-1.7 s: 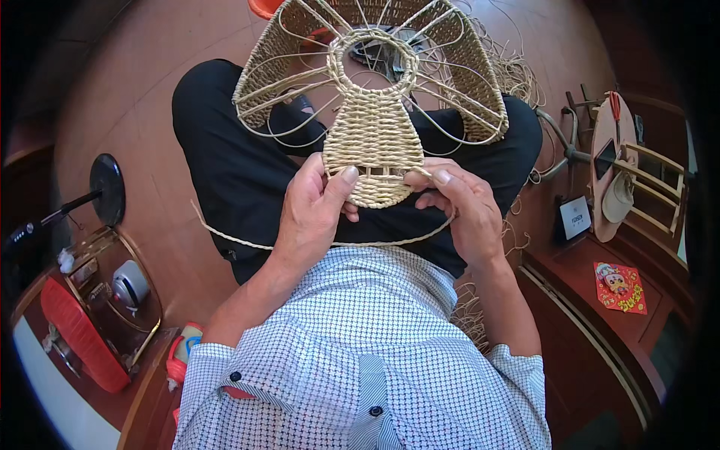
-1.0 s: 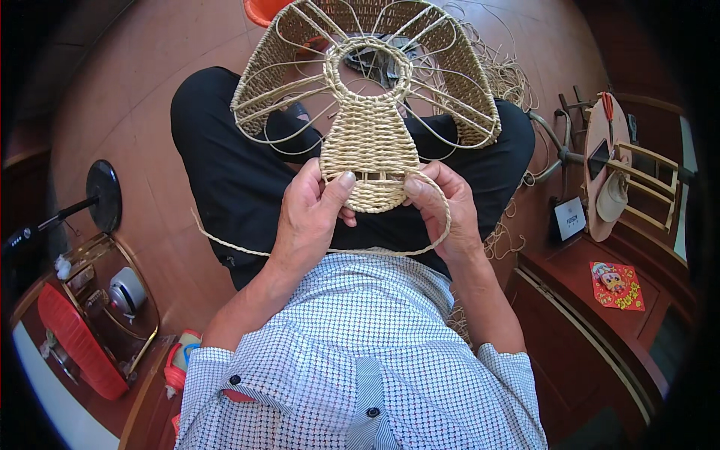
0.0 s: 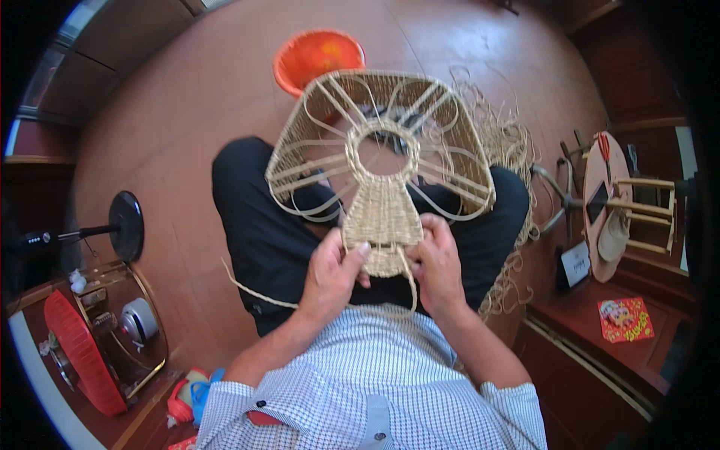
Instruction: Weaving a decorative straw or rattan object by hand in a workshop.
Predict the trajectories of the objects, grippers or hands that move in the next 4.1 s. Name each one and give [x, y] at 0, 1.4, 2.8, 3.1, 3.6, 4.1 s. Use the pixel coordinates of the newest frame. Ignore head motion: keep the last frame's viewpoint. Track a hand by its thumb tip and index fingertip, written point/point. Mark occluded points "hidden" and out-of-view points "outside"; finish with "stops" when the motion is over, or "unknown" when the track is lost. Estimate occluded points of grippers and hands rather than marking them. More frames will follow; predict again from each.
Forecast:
twisted straw cord: [360, 312] [537, 242] [451, 242] [451, 244] [499, 266] [492, 258]
right hand: [411, 246]/[414, 223] [626, 253]/[626, 234] [471, 243]/[468, 236] [468, 247]/[467, 242] [431, 243]/[436, 229] [417, 236]/[407, 219]

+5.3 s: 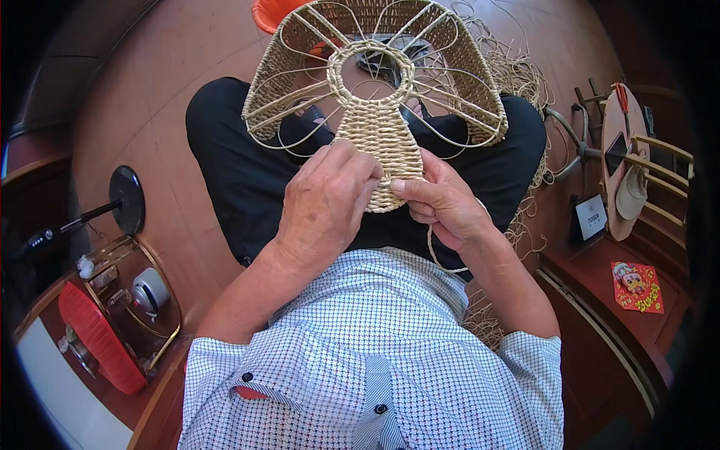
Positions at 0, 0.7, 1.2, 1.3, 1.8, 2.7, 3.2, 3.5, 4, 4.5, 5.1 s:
twisted straw cord: [450, 269] [478, 220] [427, 264] [434, 266] [434, 266] [378, 173] [370, 177] [430, 259] stops
left hand: [366, 183]/[369, 172] [349, 161]/[351, 149] [309, 155]/[309, 153] [321, 163]/[322, 163] [362, 166]/[374, 175] [363, 181]/[370, 175] [365, 182]/[361, 156] [366, 186]/[358, 157] [366, 186]/[351, 155] [370, 185]/[349, 148] [371, 191]/[343, 145]
right hand: [395, 183]/[389, 155] [408, 186]/[396, 141] [385, 173]/[380, 147] [391, 166]/[383, 144] [400, 158]/[393, 146] [408, 185]/[406, 175] [400, 195]/[397, 183] [390, 187]/[395, 180] [389, 189]/[394, 181] [375, 180]/[364, 166] [372, 186]/[359, 175]

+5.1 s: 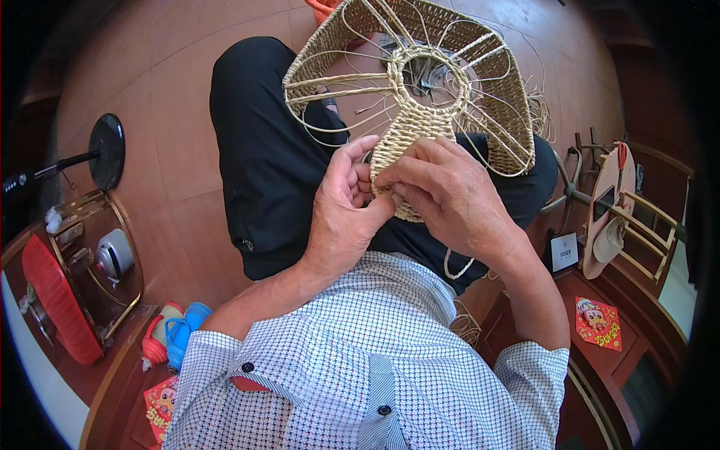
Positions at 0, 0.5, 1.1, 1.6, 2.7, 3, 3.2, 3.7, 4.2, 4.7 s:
twisted straw cord: [452, 276] [453, 276] [462, 277] [469, 220] [355, 171] [260, 168] [239, 170] [253, 187] [292, 166] [271, 176]
left hand: [402, 196]/[379, 142] [401, 196]/[377, 141] [398, 195]/[396, 180] [377, 176]/[390, 183] [264, 131]/[283, 134] [123, 125]/[137, 120] [111, 136]/[123, 131] [160, 123]/[149, 103] [353, 181]/[351, 183] [354, 181]/[359, 183]
right hand: [406, 192]/[395, 178] [403, 191]/[395, 180] [438, 153]/[422, 145] [486, 172]/[466, 159] [460, 166]/[440, 165] [455, 169]/[437, 165] [451, 168]/[438, 166] [454, 169]/[439, 168] [454, 181]/[444, 162] [438, 193]/[444, 163]

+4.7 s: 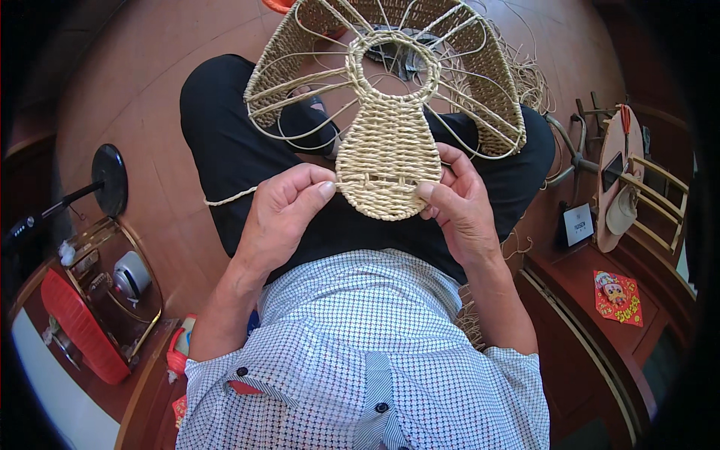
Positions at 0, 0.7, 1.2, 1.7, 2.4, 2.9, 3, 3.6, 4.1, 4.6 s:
twisted straw cord: [250, 191] [272, 198] [262, 210] [276, 207] [282, 202] [289, 187] [288, 186] [289, 170] [304, 176] [187, 222]
left hand: [331, 184]/[339, 184] [346, 177]/[354, 179] [345, 186]/[353, 178] [342, 176]/[365, 171] [347, 178]/[367, 168] [345, 180]/[357, 183] [345, 180]/[358, 183] [342, 182]/[348, 176] [346, 254]/[341, 249] unknown
right hand: [421, 185]/[427, 151] [369, 204]/[366, 184] [368, 206]/[365, 187] [368, 203]/[371, 190] [373, 198]/[377, 182] [372, 187]/[377, 181] [372, 189]/[374, 179] [346, 190]/[349, 176] [442, 146]/[427, 150] [435, 176]/[435, 148]

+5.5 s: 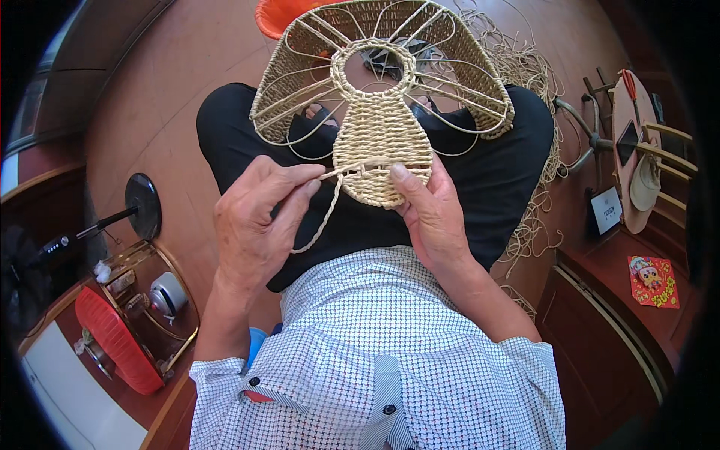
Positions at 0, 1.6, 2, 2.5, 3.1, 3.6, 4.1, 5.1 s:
twisted straw cord: [313, 241] [267, 206] [272, 198] [277, 198] [277, 193] [286, 207] [284, 207] [513, 185]
left hand: [311, 186]/[316, 169] [357, 177]/[358, 168] [378, 178]/[377, 167] [381, 165]/[377, 154] [382, 177]/[377, 167] [403, 175]/[406, 165] [392, 186]/[410, 171] [326, 165]/[333, 156]
right hand: [396, 168]/[396, 140] [388, 184]/[395, 146] [391, 186]/[392, 140] [387, 191]/[391, 138] [388, 189]/[388, 143] [393, 192]/[394, 147] [416, 182]/[402, 158] [587, 193]/[590, 188]

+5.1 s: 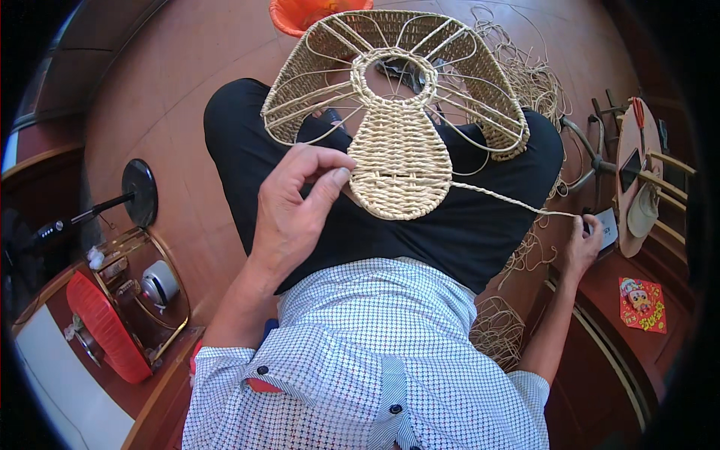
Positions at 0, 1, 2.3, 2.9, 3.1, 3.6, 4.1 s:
twisted straw cord: [515, 201] [538, 177] [488, 208] [484, 142] [480, 129] [431, 104] [500, 206]
left hand: [339, 174]/[346, 165] [455, 190]/[460, 178] [392, 200]/[417, 180] [413, 177]/[417, 169] [413, 177]/[417, 167] [421, 170]/[422, 152] [437, 185]/[444, 155]
right hand: [586, 216]/[590, 211] [474, 192]/[480, 186] [428, 186]/[433, 156] [441, 182]/[429, 148] [443, 186]/[427, 149] [436, 188]/[431, 150] [546, 211]/[541, 193]

